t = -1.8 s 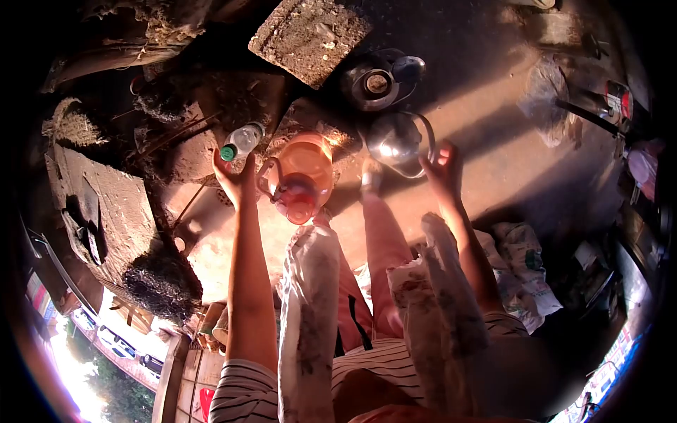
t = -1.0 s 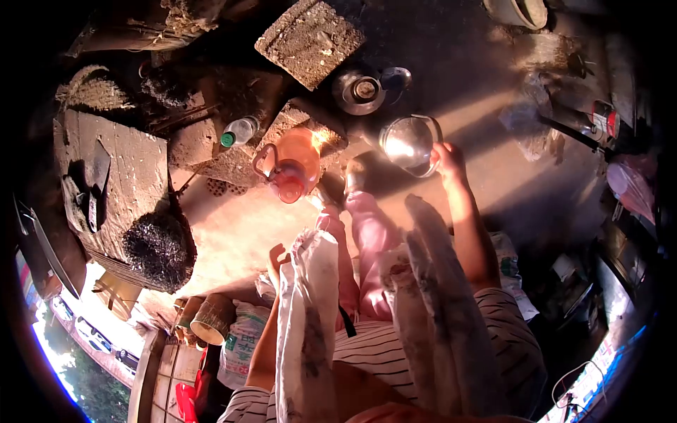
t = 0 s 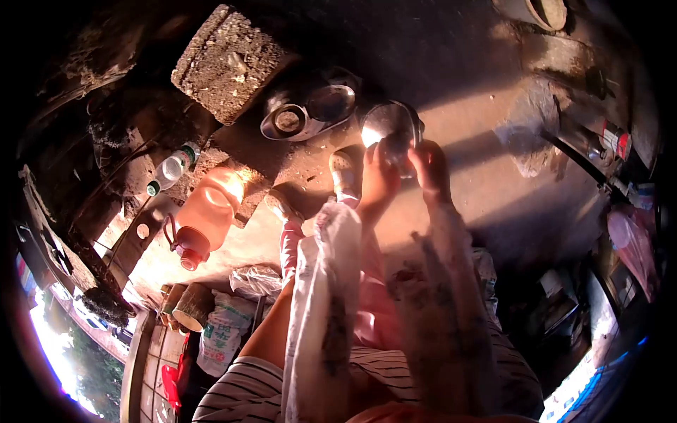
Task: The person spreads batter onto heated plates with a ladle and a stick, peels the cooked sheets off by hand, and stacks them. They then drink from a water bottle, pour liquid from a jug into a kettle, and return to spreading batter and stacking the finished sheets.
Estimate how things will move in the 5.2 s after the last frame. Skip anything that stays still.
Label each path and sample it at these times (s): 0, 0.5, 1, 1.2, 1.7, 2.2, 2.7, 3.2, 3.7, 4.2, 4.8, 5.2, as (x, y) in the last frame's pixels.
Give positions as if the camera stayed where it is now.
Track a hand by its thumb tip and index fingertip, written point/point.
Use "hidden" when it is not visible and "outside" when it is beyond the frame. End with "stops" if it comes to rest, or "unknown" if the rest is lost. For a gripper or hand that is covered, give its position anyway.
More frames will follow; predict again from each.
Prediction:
white stopper with green top: hidden (401, 144) (401, 144) (401, 144) (401, 144) (401, 144) (401, 144) (401, 144) (401, 144) (400, 148) (382, 195) (323, 191)
brown cork stopper: (288, 122) (288, 122) (288, 122) (288, 122) (287, 120) (277, 125) (267, 143) (280, 133) (287, 122) stops
left hand: (392, 165)/(384, 137) (406, 184)/(412, 156) (423, 196)/(436, 177) (386, 174)/(386, 158) (297, 129)/(282, 111) (284, 131)/(269, 123) (276, 147)/(268, 145) (287, 140)/(273, 126) (294, 127)/(280, 111) (379, 166)/(377, 141) (391, 202)/(392, 179) (330, 190)/(328, 177)
right hand: (410, 150)/(412, 149) (421, 156)/(428, 144) (452, 138)/(461, 133) (450, 133)/(461, 124) (409, 162)/(413, 148) (383, 161)/(381, 153) (372, 167)/(369, 159) (371, 143)/(368, 135) (410, 160)/(413, 141) (404, 156)/(405, 142) (385, 207)/(382, 189) (429, 135)/(429, 113)

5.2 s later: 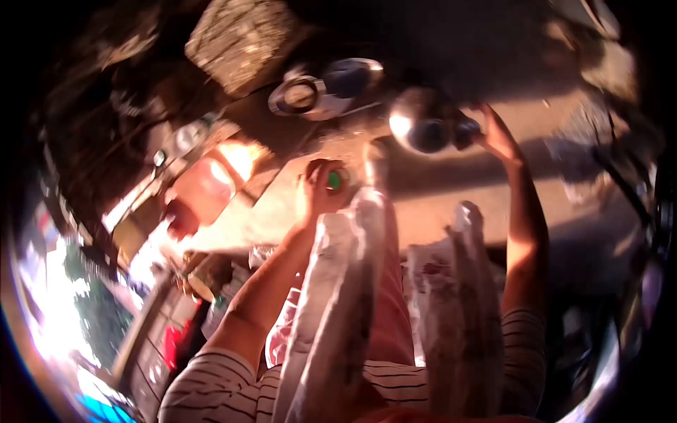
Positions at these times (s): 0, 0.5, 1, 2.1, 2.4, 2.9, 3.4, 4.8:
white stopper with green top: (334, 180) (267, 226) (197, 249) (173, 200) (172, 198) (168, 212) (181, 230) (203, 266)
large translucent pink water bottle: (208, 185) (208, 185) (208, 185) (222, 184) (224, 179) (209, 180) (212, 169) (212, 169)
pink lid with loop handle: (181, 218) (181, 218) (181, 218) (176, 225) (173, 228) (176, 239) (182, 217) (68, 177)
left hand: (342, 179)/(339, 164) (264, 239)/(270, 223) (198, 259)/(196, 248) (171, 206)/(170, 203) (172, 204)/(169, 202) (165, 220)/(162, 215) (179, 238)/(177, 232) (202, 275)/(197, 266)
right hand: (470, 132)/(471, 105) (479, 136)/(482, 121) (263, 180)/(249, 159) (179, 248)/(160, 243) (173, 251)/(163, 248) (169, 256)/(163, 255) (171, 232)/(163, 226) (75, 202)/(62, 195)

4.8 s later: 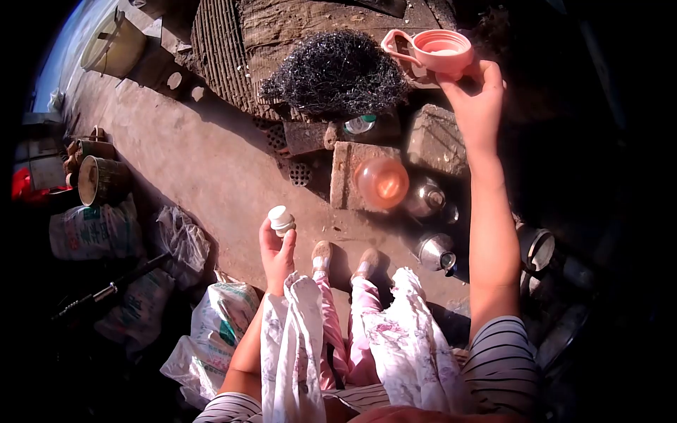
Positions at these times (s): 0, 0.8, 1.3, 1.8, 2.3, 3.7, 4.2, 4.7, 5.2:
shiny steel thermos jug: (435, 252) (435, 252) (435, 252) (433, 247) (417, 241) (408, 243) (418, 256) (433, 263) (441, 256)
white stopper with green top: (281, 220) (310, 228) (382, 255) (400, 263) (359, 276) (321, 274) (315, 281) (305, 286) (267, 296)
pink lid with loop handle: (440, 53) (428, 62) stops
left hand: (291, 232)/(274, 214) (316, 238)/(304, 220) (385, 264)/(376, 243) (403, 270)/(394, 257) (364, 281)/(353, 270) (328, 281)/(315, 270) (321, 289)/(309, 276) (311, 295)/(299, 281) (274, 303)/(263, 290)
right hand: (436, 77)/(462, 71) (512, 198)/(514, 195) (449, 269)/(454, 258) (439, 264)/(433, 261) (429, 257)/(426, 255) (419, 252)/(416, 256) (428, 262)/(422, 269) (453, 269)/(447, 274) (474, 256)/(464, 266)

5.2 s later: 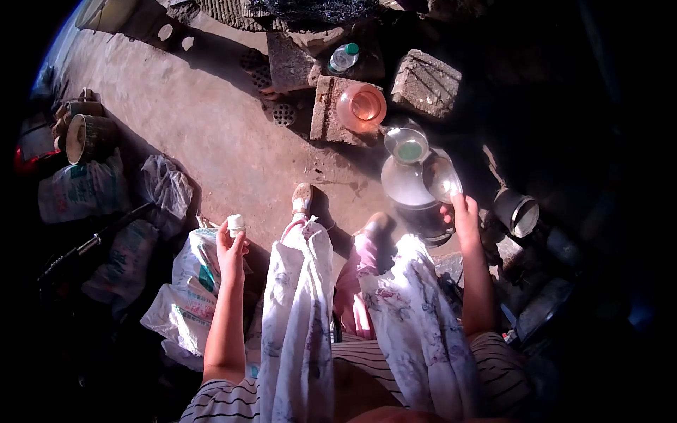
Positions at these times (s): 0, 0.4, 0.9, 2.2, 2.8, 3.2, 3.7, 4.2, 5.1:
white stopper with green top: (236, 225) (218, 239) (218, 234) (219, 229) (221, 229) stops
left hand: (241, 232)/(232, 220) (223, 245)/(214, 234) (222, 239)/(214, 229) stops
right hand: (453, 190)/(442, 201) (450, 175)/(439, 187) (453, 168)/(443, 186) (457, 166)/(446, 186) unknown

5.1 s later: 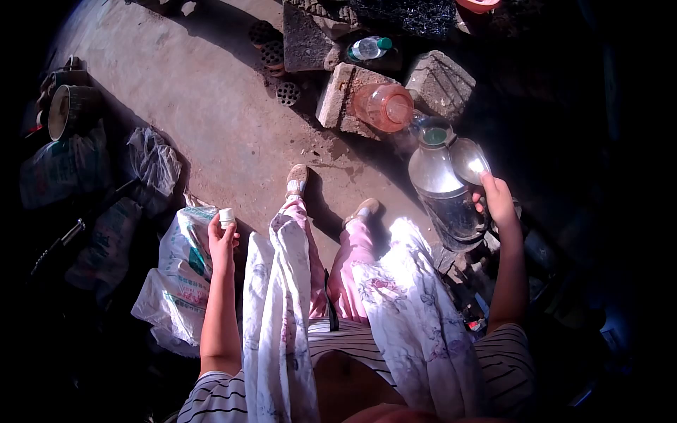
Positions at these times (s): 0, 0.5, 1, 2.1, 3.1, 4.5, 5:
shiny steel thermos jug: (444, 186) (440, 185) (439, 183) (389, 186) (382, 168) stops
white stopper with green top: (227, 219) (226, 218) (226, 217) (321, 204) (391, 181) (397, 178) hidden
left hand: (232, 222)/(222, 213) (231, 223)/(220, 212) (230, 222)/(218, 212) (332, 211)/(320, 199) (394, 190)/(396, 177) (264, 176)/(263, 157) (327, 150)/(328, 109)
right hand: (482, 170)/(470, 188) (479, 171)/(466, 187) (477, 172)/(465, 188) (404, 210)/(405, 207) (399, 186)/(394, 180) (411, 248)/(413, 245) (424, 168)/(420, 162)

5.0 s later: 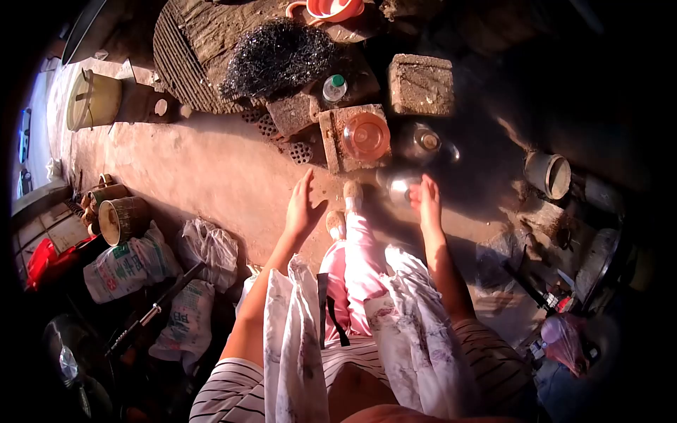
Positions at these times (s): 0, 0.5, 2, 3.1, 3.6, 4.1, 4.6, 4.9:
large translucent pink water bottle: (365, 136) (364, 139) outside outside stops
pink lid with loop handle: (333, 8) (333, 8) (333, 8) outside outside (342, 3) (339, 20) (339, 20)
left hand: (325, 203)/(310, 170) (371, 155)/(344, 114) (163, 30)/outside (132, 78)/(132, 50) (101, 112)/(96, 88) (74, 118)/(70, 99) (81, 68)/(79, 49) unknown
right hand: (424, 180)/(422, 175) (392, 116)/(391, 107) outside (325, 8)/outside unknown

